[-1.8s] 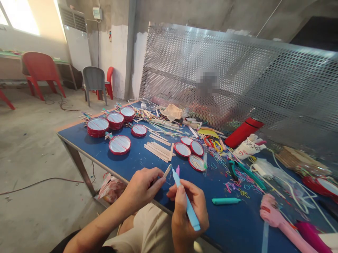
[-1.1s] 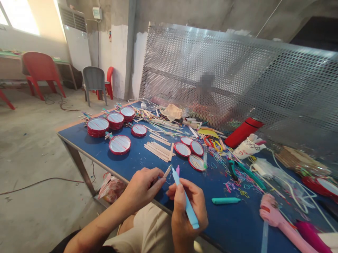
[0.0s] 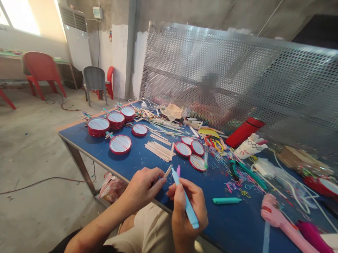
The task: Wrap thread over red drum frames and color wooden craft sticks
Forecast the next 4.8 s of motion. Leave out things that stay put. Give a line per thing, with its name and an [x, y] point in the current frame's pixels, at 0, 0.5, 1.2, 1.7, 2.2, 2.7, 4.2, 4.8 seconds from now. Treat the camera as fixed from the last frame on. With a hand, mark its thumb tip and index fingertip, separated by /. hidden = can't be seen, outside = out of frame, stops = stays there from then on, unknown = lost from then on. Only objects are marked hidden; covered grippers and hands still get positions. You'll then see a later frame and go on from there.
light blue marker: [185, 200] [185, 201] [185, 201] [187, 201] [186, 202] [186, 202] [190, 195] [184, 198]
right hand: [179, 185]/[178, 180] [179, 186]/[178, 181] [178, 185]/[177, 182] [181, 185]/[180, 181] [180, 185]/[179, 181] [180, 185]/[178, 182] [185, 188]/[180, 173] [179, 186]/[177, 180]

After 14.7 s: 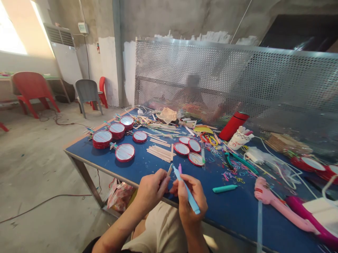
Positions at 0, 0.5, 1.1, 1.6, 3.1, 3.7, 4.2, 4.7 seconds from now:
light blue marker: [186, 191] [190, 191] [195, 189] [198, 188] [194, 189] [199, 181] [190, 166] [194, 167]
purple marker: [180, 169] [180, 169] [180, 169] [180, 169] [180, 169] [180, 169] [176, 174] [175, 174]
wooden craft stick: [168, 174] [169, 174] [168, 173] [169, 174] [169, 173] [161, 171] [168, 174] [166, 177]
left hand: [166, 176]/[166, 184] [166, 177]/[167, 184] [167, 177]/[167, 184] [167, 176]/[167, 184] [167, 177]/[166, 184] [164, 168]/[163, 172] [167, 176]/[163, 186] [167, 176]/[164, 183]
right hand: [181, 181]/[180, 176] [182, 182]/[181, 176] [181, 182]/[180, 177] [184, 182]/[182, 177] [182, 182]/[181, 178] [195, 180]/[190, 171] [190, 180]/[180, 172] [187, 175]/[180, 176]

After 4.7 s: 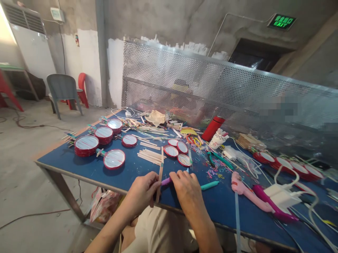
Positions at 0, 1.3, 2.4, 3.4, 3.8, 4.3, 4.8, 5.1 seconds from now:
purple marker: [171, 180] [184, 190] stops
right hand: [178, 178]/[172, 180] [175, 185]/[174, 182] stops

